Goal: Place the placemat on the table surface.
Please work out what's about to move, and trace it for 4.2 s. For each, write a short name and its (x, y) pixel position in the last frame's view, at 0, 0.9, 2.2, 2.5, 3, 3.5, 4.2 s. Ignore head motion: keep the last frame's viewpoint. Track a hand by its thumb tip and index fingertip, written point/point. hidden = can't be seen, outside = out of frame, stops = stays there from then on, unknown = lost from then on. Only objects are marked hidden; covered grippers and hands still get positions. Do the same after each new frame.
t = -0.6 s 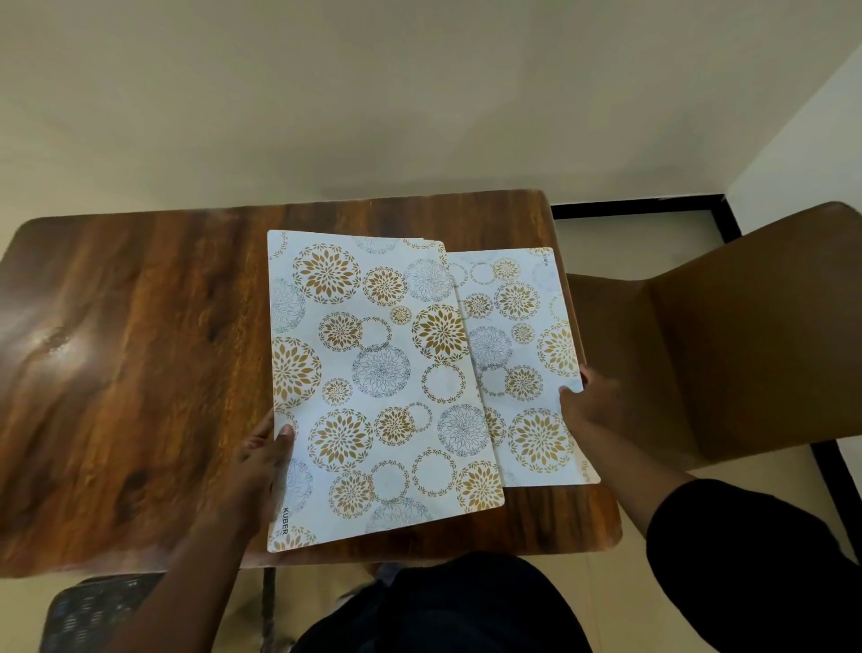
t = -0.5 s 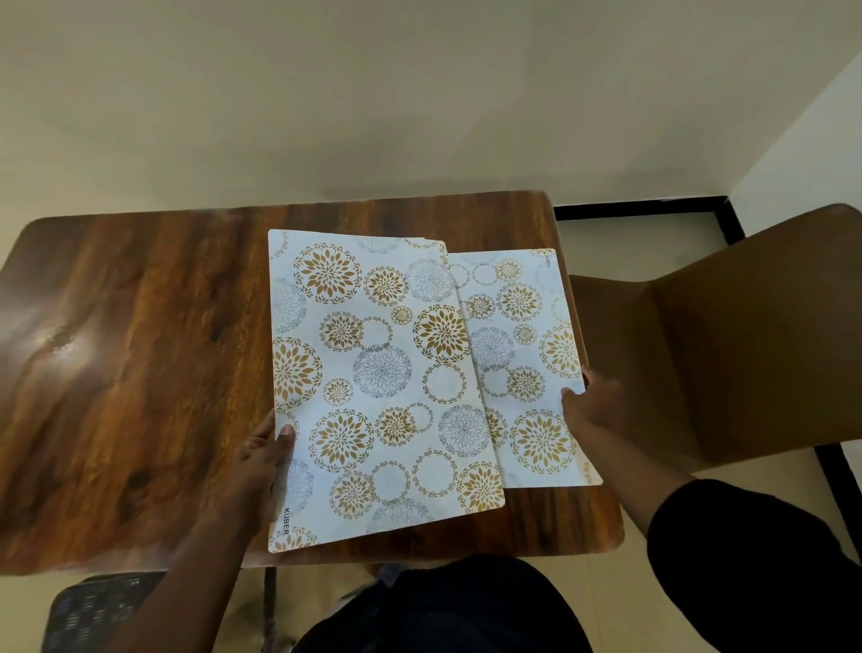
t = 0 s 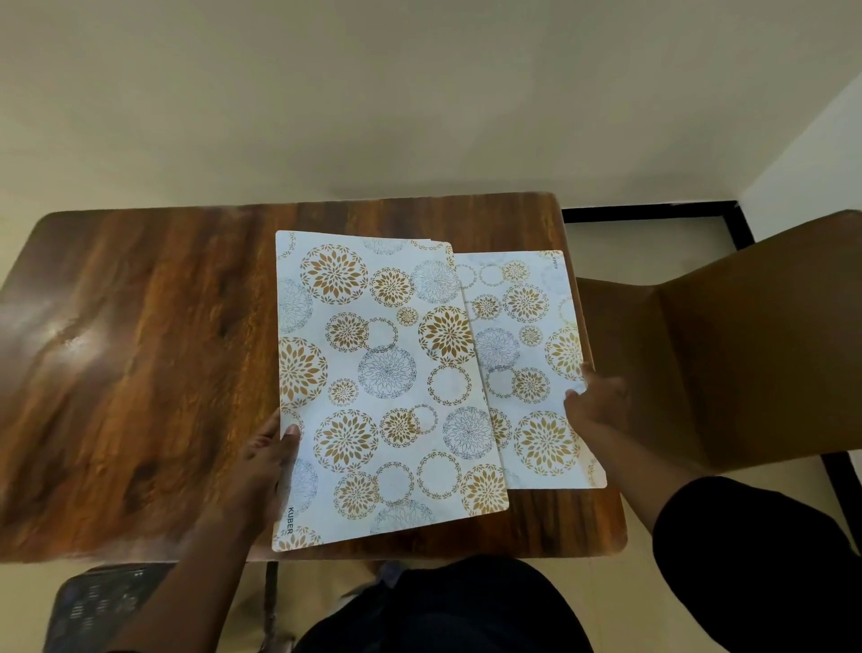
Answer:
white placemat with gold and grey floral circles: (384, 385) (364, 390) (193, 362) (138, 342) (29, 366) stops
white placemat with gold and grey floral circles: (519, 366) (501, 329) (501, 329) (501, 329) hidden hidden hidden
left hand: (299, 435)/(306, 409) (276, 454)/(281, 428) (55, 473)/(68, 465) (15, 474)/outside (18, 449)/outside (50, 450)/outside (71, 459)/(23, 448)
right hand: (572, 389)/(588, 366) (455, 371)/(448, 373) (273, 359)/(270, 344) (206, 343)/(190, 330) (117, 369)/(98, 359) (104, 381)/(101, 366) (109, 366)/(122, 339)

